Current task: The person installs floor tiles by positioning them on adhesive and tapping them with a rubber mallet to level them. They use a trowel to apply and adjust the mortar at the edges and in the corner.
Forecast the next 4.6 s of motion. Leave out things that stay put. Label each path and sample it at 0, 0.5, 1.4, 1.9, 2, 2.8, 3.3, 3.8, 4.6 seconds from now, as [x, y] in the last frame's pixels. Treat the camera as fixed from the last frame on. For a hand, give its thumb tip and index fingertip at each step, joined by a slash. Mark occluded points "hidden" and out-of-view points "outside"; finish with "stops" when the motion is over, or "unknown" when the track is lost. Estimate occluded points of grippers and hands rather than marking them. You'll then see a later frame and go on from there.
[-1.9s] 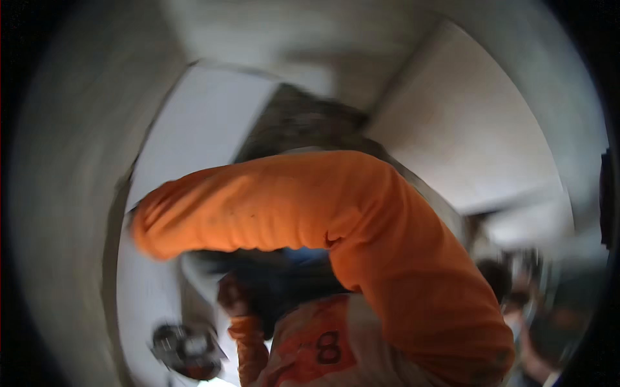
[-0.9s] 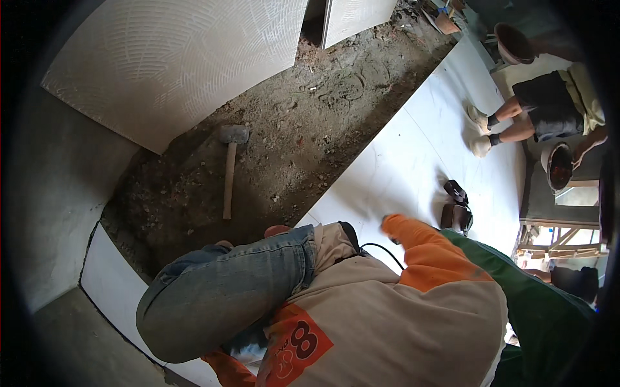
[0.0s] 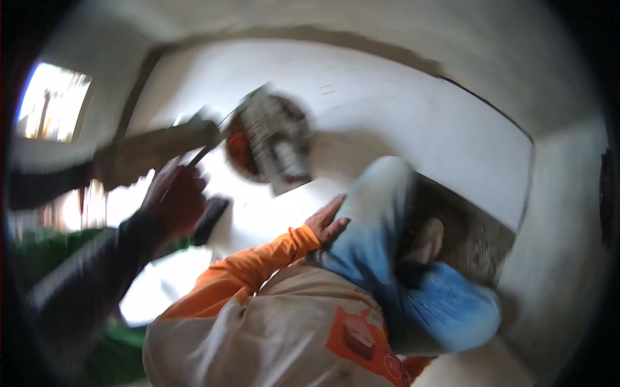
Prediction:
pointed trowel with wooden handle: hidden hidden [268, 242] [235, 261] [238, 240] [472, 236] [441, 202] [482, 229] [485, 226]
left hand: [343, 220]/[342, 198] [289, 299]/[287, 298] [274, 255]/[269, 264] [265, 246]/[269, 247] [260, 238]/[272, 236] [411, 163]/[424, 151] unknown
right hand: [470, 329]/[469, 325] [510, 116]/[504, 108] [446, 160]/[450, 156] [411, 177]/[412, 163] [360, 220]/[357, 180] [473, 262]/[481, 258] [444, 221]/[453, 221] [484, 241]/[492, 243] [488, 246]/[494, 245]

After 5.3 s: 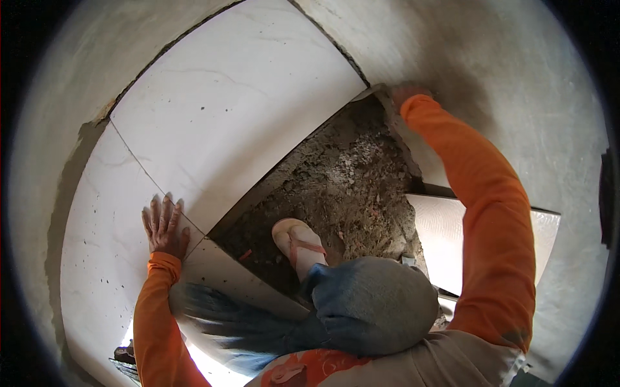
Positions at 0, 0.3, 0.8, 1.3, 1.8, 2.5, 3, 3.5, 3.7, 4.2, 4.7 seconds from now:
pointed trowel with wooden handle: [374, 91] [376, 91] [379, 102] [374, 112] [356, 123] [361, 146] [333, 136] [335, 140] [318, 147] [295, 169] [278, 198]
left hand: [182, 230]/[179, 201] [184, 228]/[180, 200] [183, 229]/[179, 201] [189, 226]/[185, 199] stops
right hand: [399, 104]/[402, 101] [398, 114]/[399, 113] [389, 132]/[389, 126] [392, 148]/[390, 145] [352, 167]/[353, 163] [383, 178]/[387, 166] [360, 145]/[360, 129] [369, 152]/[361, 139] [348, 158]/[344, 146] [325, 181]/[319, 166] [313, 201]/[308, 189]

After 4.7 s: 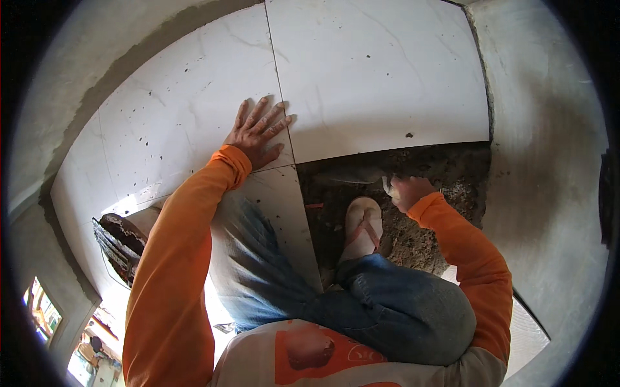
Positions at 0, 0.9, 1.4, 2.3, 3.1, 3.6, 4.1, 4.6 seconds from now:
rubber mallet with wooden handle: [420, 301] [420, 301] [420, 301] [420, 301] [413, 305] [506, 152] [506, 75] [492, 68]
pointed trowel with wooden handle: [368, 175] [396, 170] [453, 237] [444, 252] [437, 242] hidden hidden hidden
left hand: [279, 146]/[291, 117] [275, 145]/[290, 115] [450, 192]/[457, 166] [241, 280]/[225, 255] [261, 163]/[248, 130] [304, 120]/[284, 91] unknown
right hand: [395, 197]/[397, 184] [412, 201]/[416, 192] [433, 239]/[432, 243] [429, 252]/[440, 253] [398, 278]/[392, 276] [471, 175]/[460, 182] [470, 94]/[451, 99] [460, 95]/[445, 101]

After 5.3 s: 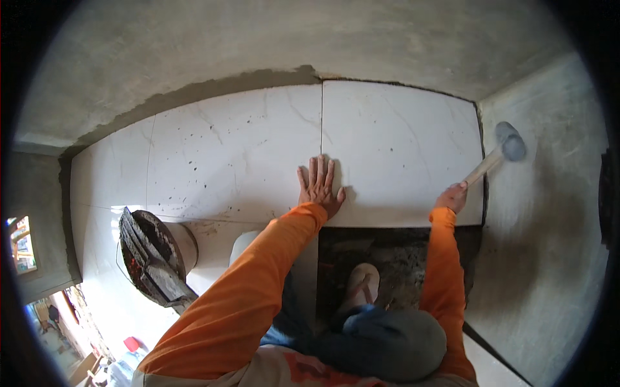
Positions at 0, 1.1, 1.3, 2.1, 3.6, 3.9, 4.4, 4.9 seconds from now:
rubber mallet with wooden handle: [491, 161] [467, 146] [452, 145] [469, 155] [426, 152] [456, 142] [453, 145] [443, 155]
right hand: [456, 187]/[446, 190] [450, 172]/[441, 183] [447, 170]/[446, 181] [441, 178]/[433, 188] [429, 181]/[418, 195] [433, 181]/[416, 194] [434, 182]/[432, 185] [434, 188]/[426, 206]

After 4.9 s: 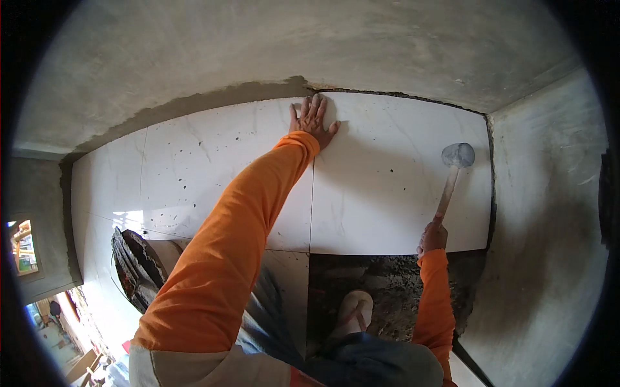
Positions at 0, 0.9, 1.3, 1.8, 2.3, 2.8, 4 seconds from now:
rubber mallet with wooden handle: [451, 180] [483, 169] [474, 156] [482, 168] [460, 177] [467, 196] [467, 196]
right hand: [441, 212]/[430, 231] [455, 203]/[442, 214] [449, 196]/[435, 211] [454, 207]/[437, 209] [453, 202]/[447, 212] [473, 266]/[481, 262] [401, 314]/[409, 310]

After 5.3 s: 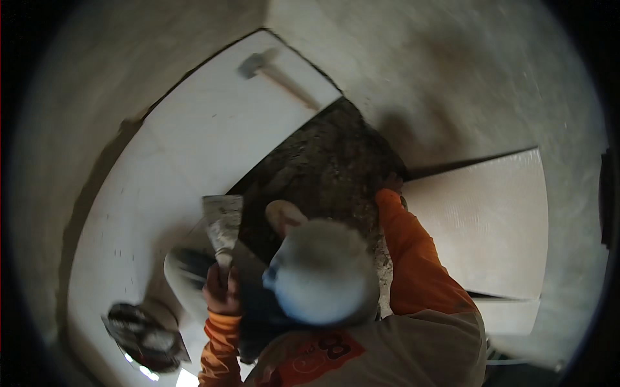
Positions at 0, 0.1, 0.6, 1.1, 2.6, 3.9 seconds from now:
pointed trowel with wooden handle: hidden hidden [396, 209] [340, 216] [354, 209] [360, 201]
flat putty knife: [224, 232] [283, 209] [323, 193] [336, 193] [327, 189] [331, 198]
left hand: [231, 270]/[223, 265] [277, 241]/[269, 235] [319, 215]/[315, 212] [328, 214]/[325, 217] [323, 218]/[312, 203] [322, 231]/[311, 220]
right hand: [378, 176]/[393, 176] [399, 192]/[413, 190] [388, 214]/[399, 217] [347, 247]/[354, 237] [357, 234]/[368, 226] [357, 223]/[365, 217]

